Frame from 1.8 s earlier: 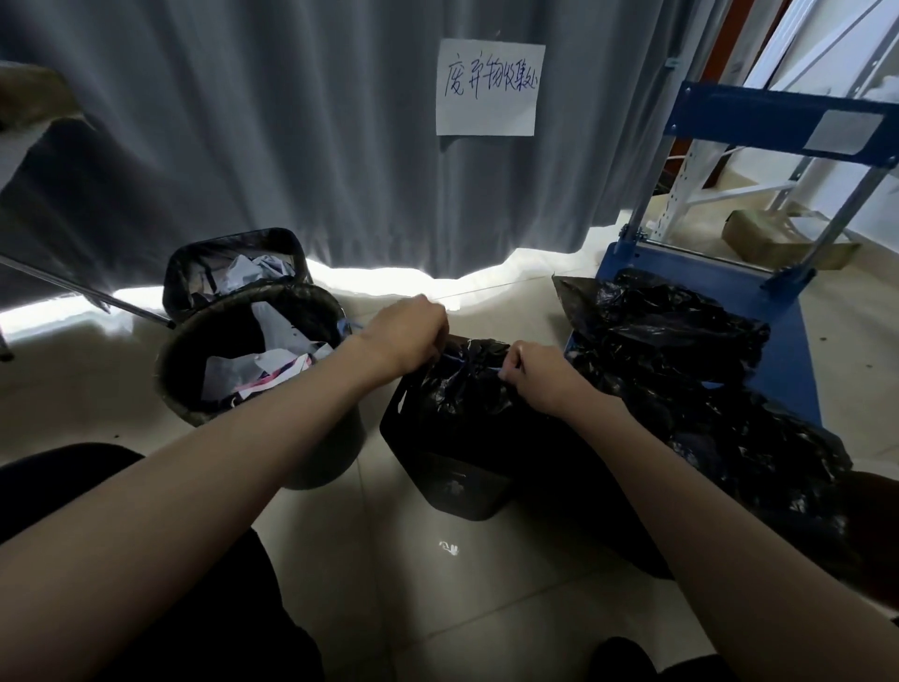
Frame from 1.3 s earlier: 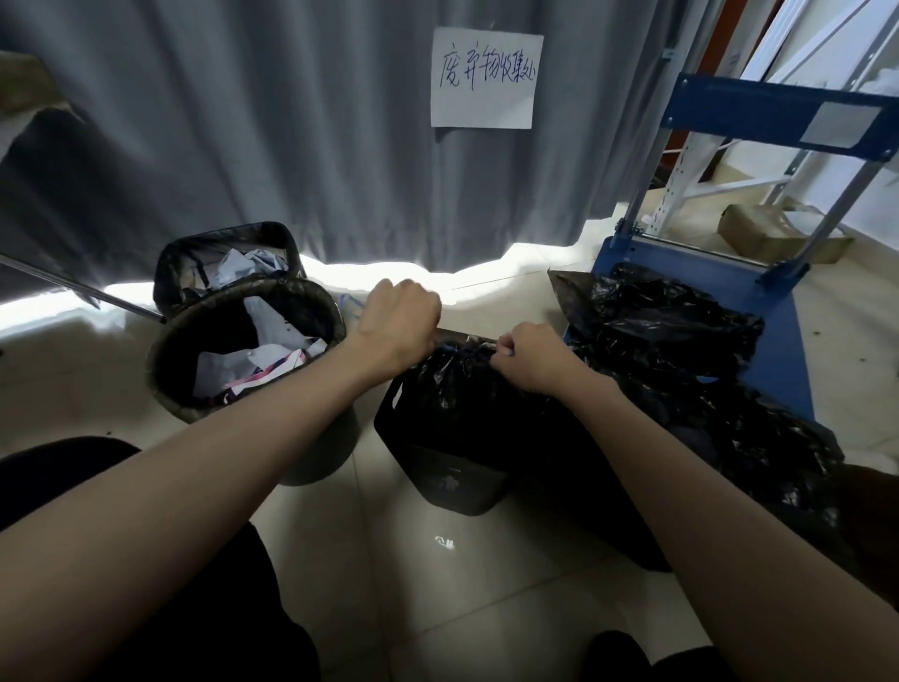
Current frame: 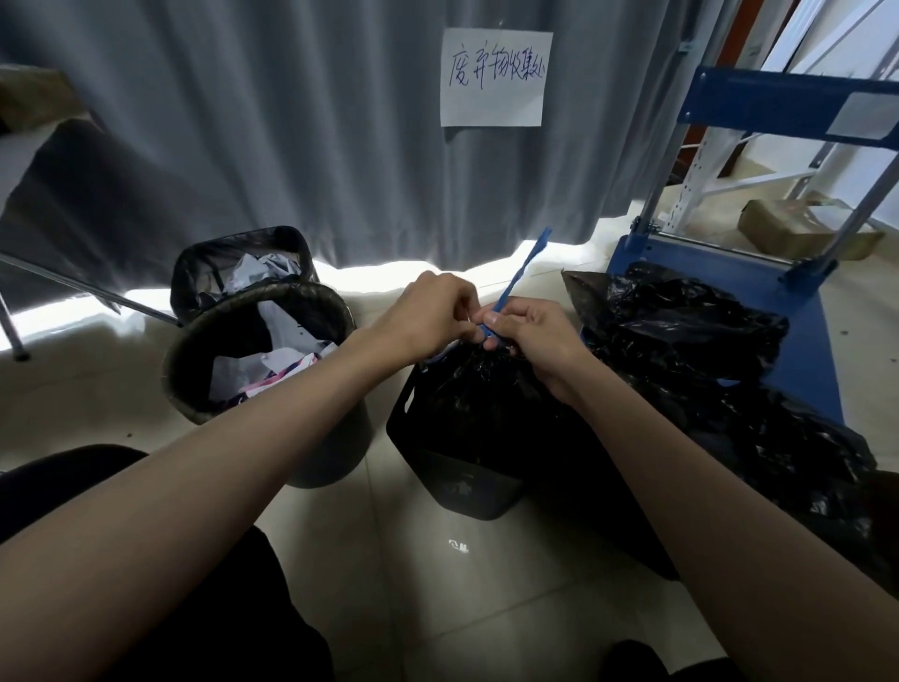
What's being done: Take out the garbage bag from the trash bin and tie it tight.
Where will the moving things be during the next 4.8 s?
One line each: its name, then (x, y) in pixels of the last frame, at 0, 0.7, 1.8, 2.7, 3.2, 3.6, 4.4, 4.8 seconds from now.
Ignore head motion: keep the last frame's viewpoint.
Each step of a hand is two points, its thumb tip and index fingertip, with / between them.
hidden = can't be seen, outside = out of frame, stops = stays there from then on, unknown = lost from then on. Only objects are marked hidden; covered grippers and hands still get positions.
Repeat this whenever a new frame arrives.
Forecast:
filled black garbage bag with blue drawstring: (471, 398) (468, 399) (478, 412) (468, 402) (464, 402) (466, 402) (463, 337) (501, 231)
left hand: (480, 339)/(472, 321) (474, 336)/(460, 330) (501, 340)/(498, 344) (454, 330)/(463, 332) (443, 308)/(450, 315) (463, 359)/(458, 329) (431, 225)/(447, 216) (460, 44)/(472, 46)
right hand: (487, 319)/(474, 320) (490, 318)/(484, 316) (506, 323)/(498, 332) (485, 353)/(489, 350) (509, 377)/(505, 381) (493, 393)/(495, 350) (508, 233)/(499, 220) (551, 66)/(532, 51)

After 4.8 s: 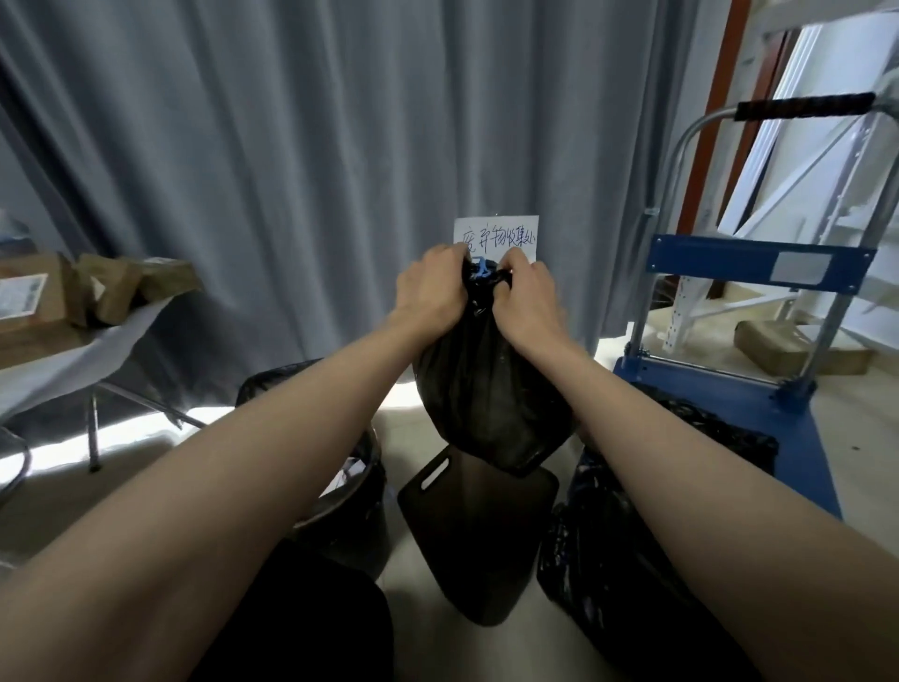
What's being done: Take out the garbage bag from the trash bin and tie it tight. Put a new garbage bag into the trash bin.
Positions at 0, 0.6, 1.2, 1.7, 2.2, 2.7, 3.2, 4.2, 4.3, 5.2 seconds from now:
filled black garbage bag with blue drawstring: (489, 380) (508, 338) (507, 406) (511, 403) (513, 431) stops
empty black garbage bag: (625, 541) (625, 541) (625, 541) (625, 541) (625, 541) (673, 531) (697, 565) (560, 452) (525, 440) (502, 499)
left hand: (453, 269)/(462, 266) (478, 257)/(482, 258) (501, 377)/(498, 361) (499, 372)/(495, 350) (529, 383)/(522, 362) (629, 508)/(622, 484) (656, 526)/(655, 521) (558, 356)/(576, 344) (536, 354)/(539, 329) (454, 466)/(458, 461)
right hand: (511, 281)/(500, 271) (519, 264)/(515, 261) (511, 375)/(514, 356) (516, 370)/(520, 352) (558, 391)/(559, 369) (683, 516)/(688, 494) (688, 540)/(697, 552) (570, 322)/(547, 331) (534, 347)/(523, 350) (560, 545)/(544, 510)

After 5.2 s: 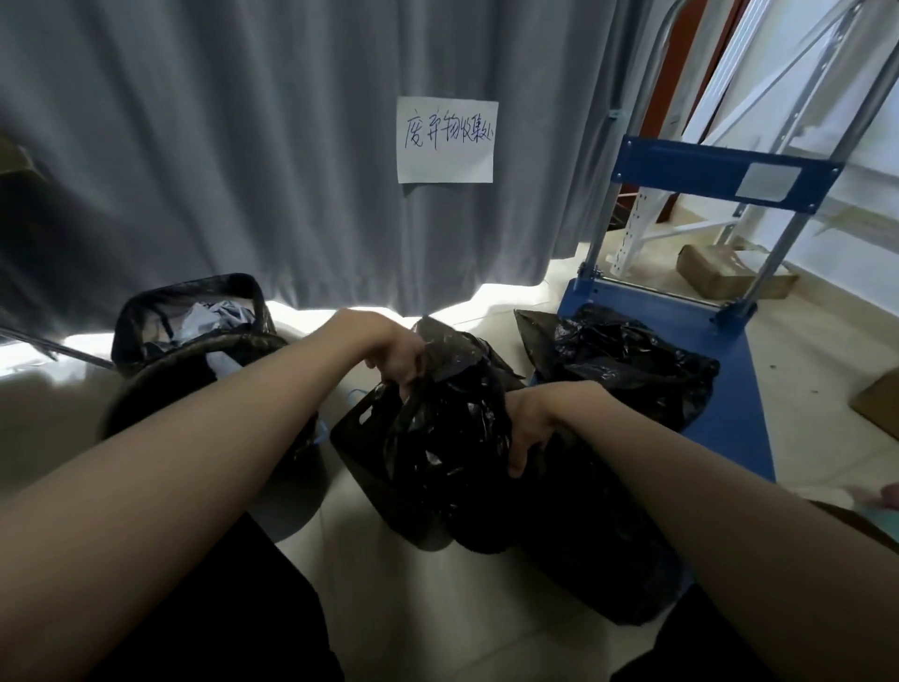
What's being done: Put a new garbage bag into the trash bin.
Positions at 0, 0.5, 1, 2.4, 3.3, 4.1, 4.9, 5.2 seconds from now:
empty black garbage bag: (457, 436) (427, 417) (448, 444) (466, 461) (444, 469) (433, 463) (444, 446) (441, 440)
left hand: (399, 396)/(403, 390) (358, 304)/(372, 301) (416, 455)/(421, 427) (426, 453)/(438, 430) (400, 453)/(424, 434) (416, 433)/(412, 429) (453, 424)/(465, 407) (428, 397)/(445, 367)
right hand: (517, 477)/(498, 440) (482, 390)/(461, 377) (487, 431)/(472, 431) (470, 422)/(474, 405) (445, 457)/(445, 441) (449, 427)/(475, 442) (511, 380)/(508, 358) (478, 394)/(463, 379)

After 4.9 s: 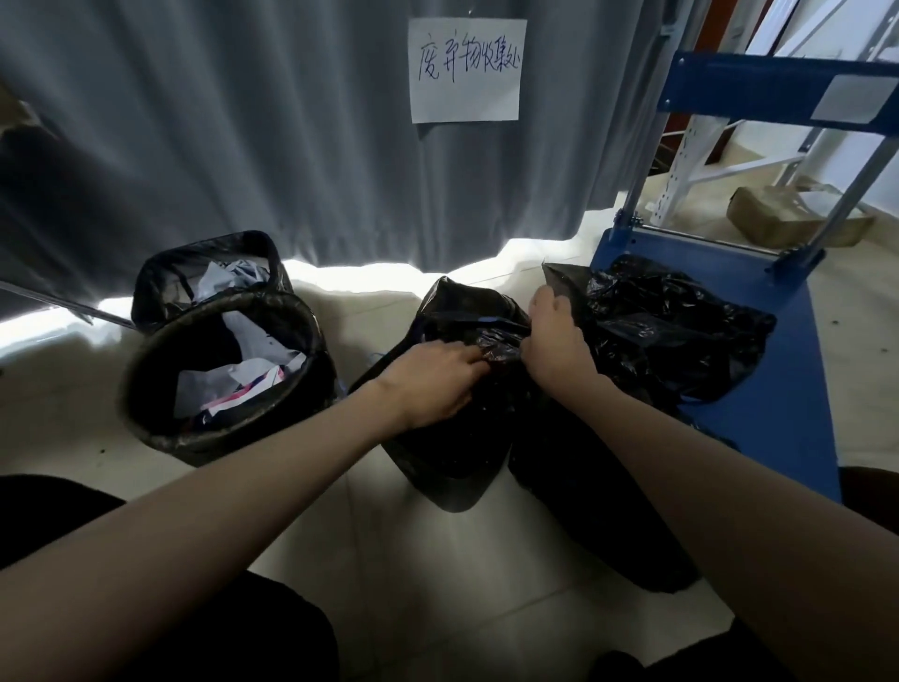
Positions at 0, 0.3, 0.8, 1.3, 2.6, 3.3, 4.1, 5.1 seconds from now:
left hand: (473, 384)/(487, 366) (448, 356)/(466, 324) (450, 346)/(464, 306) (422, 340)/(422, 318) (502, 431)/(501, 420) (498, 405)/(483, 394) (496, 370)/(475, 366) (470, 403)/(467, 387)
right hand: (537, 337)/(534, 313) (501, 352)/(485, 336) (512, 370)/(509, 349) (535, 360)/(527, 346) (533, 426)/(517, 412) (511, 402)/(513, 381) (500, 375)/(511, 356) (514, 414)/(521, 393)

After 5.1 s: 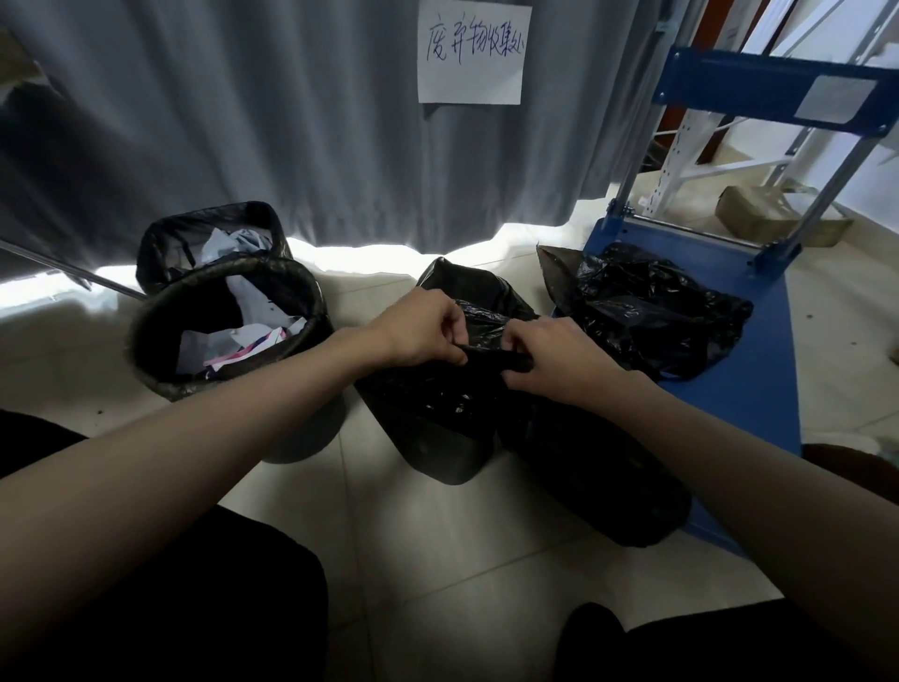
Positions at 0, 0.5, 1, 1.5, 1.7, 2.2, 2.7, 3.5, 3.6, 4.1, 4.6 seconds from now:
left hand: (464, 361)/(461, 346) (468, 397)/(466, 358) (437, 434)/(434, 408) (422, 455)/(417, 449) (409, 473)/(406, 457) (395, 379)/(370, 381) (373, 365)/(371, 347) (368, 384)/(389, 379) (360, 388)/(379, 378) (345, 413)/(338, 407) (396, 370)/(378, 368)
right hand: (504, 373)/(512, 354) (501, 383)/(502, 374) (495, 420)/(485, 412) (493, 436)/(493, 443) (491, 444)/(495, 452) (462, 437)/(459, 416) (460, 433)/(470, 418) (469, 428)/(471, 418) (468, 428)/(472, 416) (469, 428)/(471, 410) (502, 424)/(487, 427)

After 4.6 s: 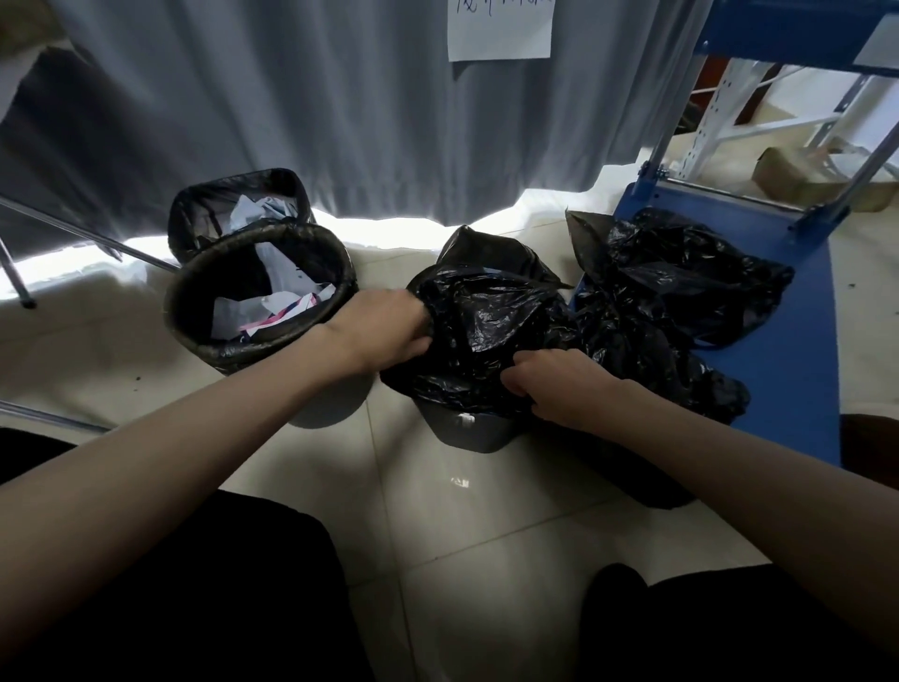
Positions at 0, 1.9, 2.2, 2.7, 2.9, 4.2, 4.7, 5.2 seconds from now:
empty black garbage bag: (475, 337) (480, 370) (471, 367) (469, 366) (469, 366) (470, 369) (464, 373) (467, 389)
left hand: (429, 333)/(410, 331) (452, 385)/(462, 362) (450, 380)/(460, 374) (415, 391)/(424, 384) (423, 390)/(427, 378) (454, 346)/(461, 318) (434, 301)/(443, 293) (523, 358)/(500, 354)
right hand: (535, 387)/(520, 389) (511, 393)/(505, 362) (497, 375)/(494, 366) (506, 372)/(499, 361) (508, 371)/(496, 347) (499, 330)/(501, 308) (535, 332)/(534, 283) (550, 342)/(557, 344)

